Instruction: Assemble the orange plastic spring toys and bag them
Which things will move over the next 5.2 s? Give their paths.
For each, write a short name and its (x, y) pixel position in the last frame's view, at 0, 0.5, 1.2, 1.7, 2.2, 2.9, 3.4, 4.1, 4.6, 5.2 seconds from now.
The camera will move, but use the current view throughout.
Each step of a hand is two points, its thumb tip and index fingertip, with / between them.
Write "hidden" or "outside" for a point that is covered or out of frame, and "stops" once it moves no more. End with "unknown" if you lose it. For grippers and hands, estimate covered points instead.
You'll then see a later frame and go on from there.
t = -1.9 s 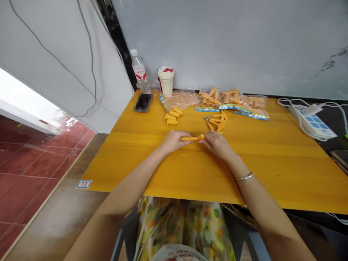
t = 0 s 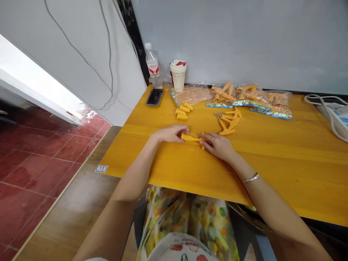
orange T-handled toy with sleeve: (194, 138) (196, 141) (199, 132) (198, 135) (196, 145) stops
orange T-handle with metal spiral: (224, 128) (224, 128) (224, 128) (224, 128) (224, 128) (222, 129) (220, 125) (212, 133) (212, 130) (213, 129)
orange plastic sleeve cap: (182, 117) (182, 117) (182, 117) (182, 117) (182, 117) (183, 118) (192, 122) (193, 132) stops
left hand: (184, 143)/(186, 136) (186, 142)/(189, 136) (190, 124)/(189, 131) (193, 140)/(197, 135) (190, 146)/(193, 140) (180, 121)/(183, 115) (190, 125)/(194, 121) (202, 138)/(204, 133) (201, 135)/(203, 131) (201, 135)/(204, 130)
right hand: (201, 142)/(200, 136) (204, 143)/(203, 140) (211, 137)/(206, 137) (206, 141)/(203, 142) (203, 155)/(199, 150) (224, 133)/(221, 131) (222, 130)/(220, 126) (213, 134)/(211, 124) (221, 127)/(215, 120) (212, 134)/(215, 143)

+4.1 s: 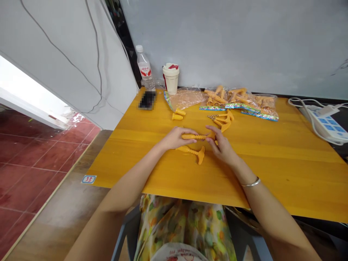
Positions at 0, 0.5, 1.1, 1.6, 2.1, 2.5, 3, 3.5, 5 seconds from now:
orange T-handle with metal spiral: (207, 137) (206, 134) (208, 134) (208, 135) (206, 135) (207, 136) (180, 110) (178, 110) (196, 147)
orange plastic sleeve cap: (188, 136) (188, 134) (189, 135) (192, 137) (188, 135) (189, 136) (166, 117) (165, 117) (182, 145)
left hand: (197, 142)/(199, 137) (196, 138)/(198, 134) (196, 139)/(198, 134) (197, 138)/(199, 133) (197, 138)/(197, 134) (197, 139)/(197, 135) (176, 115)/(173, 114) (173, 116)/(172, 114) (184, 123)/(176, 119)
right hand: (207, 138)/(205, 127) (216, 130)/(210, 123) (207, 138)/(210, 147) (210, 133)/(213, 149) (212, 137)/(206, 128) (208, 138)/(206, 134) (209, 135)/(206, 128) (196, 135)/(186, 133) (227, 132)/(220, 128)

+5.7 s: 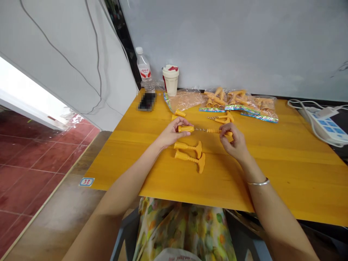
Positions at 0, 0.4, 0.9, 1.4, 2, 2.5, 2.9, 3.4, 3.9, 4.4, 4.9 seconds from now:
orange T-handle with metal spiral: (196, 149) (196, 149) (196, 149) (196, 149) (195, 150) (193, 161) stops
orange T-handle with metal spiral: (220, 132) (212, 136) (206, 136) (204, 137) (190, 120) (192, 140) (194, 142) stops
orange T-handle with metal spiral: (225, 121) (225, 121) (225, 121) (225, 121) (225, 121) (225, 121) (225, 122) (222, 126) (218, 125) (208, 130) (213, 142)
orange plastic sleeve cap: (181, 146) (181, 146) (181, 146) (181, 146) (180, 147) (175, 158) stops
orange plastic sleeve cap: (186, 129) (190, 137) (186, 136) (189, 136) (176, 124) (177, 140) (178, 140) (178, 140) (178, 140) hidden hidden
orange plastic sleeve cap: (176, 117) (176, 117) (176, 117) (176, 117) (176, 117) (176, 117) (176, 119) (177, 118) (186, 124) (191, 131) (196, 138)
left hand: (192, 134)/(186, 126) (199, 145)/(200, 136) (195, 139)/(196, 134) (194, 139)/(197, 133) (186, 128)/(185, 123) (186, 137)/(186, 131) (170, 119)/(168, 117) (175, 122)/(176, 114) (184, 127)/(184, 122) (198, 136)/(198, 130) (200, 142)/(203, 139)
right hand: (222, 135)/(223, 136) (210, 138)/(213, 139) (217, 129)/(209, 124) (214, 131)/(209, 140) (199, 144)/(195, 145) (221, 129)/(218, 125) (221, 128)/(220, 122) (220, 129)/(220, 124) (213, 129)/(210, 125) (207, 133)/(201, 129) (219, 127)/(208, 125)

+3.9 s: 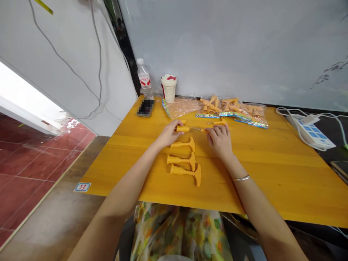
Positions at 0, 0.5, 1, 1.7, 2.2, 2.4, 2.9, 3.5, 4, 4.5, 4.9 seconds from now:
orange T-handle with metal spiral: (212, 130) (202, 135) (207, 146) (208, 139) (203, 135) (204, 137) (182, 113) (188, 140) stops
orange T-handle with metal spiral: (222, 122) (222, 122) (222, 122) (222, 122) (222, 122) (222, 122) (222, 122) (222, 122) (223, 123) (205, 129) (200, 137)
orange plastic sleeve cap: (176, 145) hidden hidden hidden hidden hidden (175, 144) (172, 155) stops
orange plastic sleeve cap: (183, 129) (188, 136) (192, 142) (191, 141) (187, 137) (188, 139) (169, 121) (175, 140) stops
orange plastic sleeve cap: (181, 121) (181, 121) (181, 121) (181, 121) (181, 121) (181, 121) (181, 121) (181, 121) (183, 122) (184, 131) (182, 137)
left hand: (181, 132)/(181, 127) (194, 140)/(194, 134) (196, 146)/(199, 143) (195, 144)/(198, 140) (194, 141)/(197, 136) (194, 143)/(197, 138) (178, 122)/(177, 119) (182, 141)/(181, 141) (182, 123)/(181, 119) (184, 134)/(185, 129) (190, 140)/(192, 136)
right hand: (208, 134)/(206, 130) (202, 138)/(197, 134) (213, 132)/(204, 130) (206, 140)/(205, 153) (212, 138)/(208, 126) (210, 138)/(208, 128) (195, 146)/(191, 142) (214, 135)/(210, 133) (218, 125)/(215, 121) (202, 132)/(198, 128) (205, 143)/(196, 130)

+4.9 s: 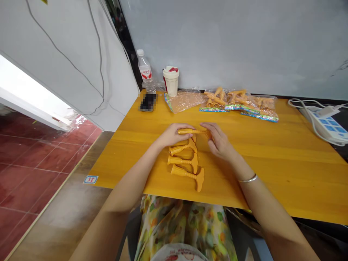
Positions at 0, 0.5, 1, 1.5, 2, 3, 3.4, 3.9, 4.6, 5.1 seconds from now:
orange T-handled toy with sleeve: (189, 175) (189, 175) (189, 175) (189, 175) (189, 175) (189, 175) (189, 175) (196, 183) (193, 147) (190, 145)
orange T-handle with metal spiral: (191, 162) (191, 162) (191, 162) (191, 162) (191, 162) (191, 162) (191, 162) (193, 162) (194, 137) (194, 136)
orange T-handle with metal spiral: (190, 145) (190, 145) (190, 145) (190, 145) (190, 145) (190, 145) (190, 145) (191, 145) (192, 125) (194, 125)
orange T-handle with metal spiral: (193, 137) (193, 137) (193, 137) (193, 137) (193, 137) (193, 137) (193, 137) (193, 137) (192, 118) (192, 117)
orange T-handle with metal spiral: (203, 132) (205, 133) (206, 130) (204, 129) (205, 134) (187, 115) (191, 120) (192, 120) (190, 111) (190, 110)
orange plastic sleeve cap: (176, 136) (176, 136) (176, 136) (176, 136) (176, 136) (176, 136) (176, 136) (176, 136) (181, 120) (183, 121)
orange plastic sleeve cap: (185, 131) (183, 132) (184, 131) (183, 130) (185, 133) (173, 120) (180, 119) (180, 120) (180, 114) (181, 113)
left hand: (193, 135)/(195, 131) (192, 137)/(194, 132) (194, 134)/(196, 130) (192, 132)/(193, 127) (194, 135)/(195, 132) (180, 120)/(179, 118) (187, 123)/(185, 117) (189, 186)/(197, 161) (194, 156)/(199, 137) (222, 175)/(214, 172)
right hand: (209, 137)/(199, 125) (204, 137)/(198, 127) (211, 127)/(208, 119) (213, 124)/(207, 133) (202, 134)/(202, 134) (210, 126)/(201, 135) (210, 126)/(203, 132) (211, 125)/(207, 131) stops

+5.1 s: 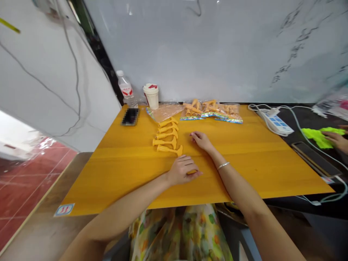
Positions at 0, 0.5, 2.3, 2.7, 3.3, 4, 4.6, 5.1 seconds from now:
orange T-handled toy with sleeve: (170, 150) (170, 150) (170, 150) (170, 150) (174, 165) (166, 184) (146, 204) (131, 203)
clear plastic bag with colorful header: (165, 112) (165, 112) hidden hidden (135, 171) (124, 171) (132, 188) (134, 183)
right hand: (192, 132)/(190, 136) (216, 117)/(221, 111) (200, 141)/(199, 135) (200, 141)/(199, 136) (190, 167)/(186, 157) (188, 187)/(184, 185) (165, 190)/(159, 188) (160, 196)/(156, 198)

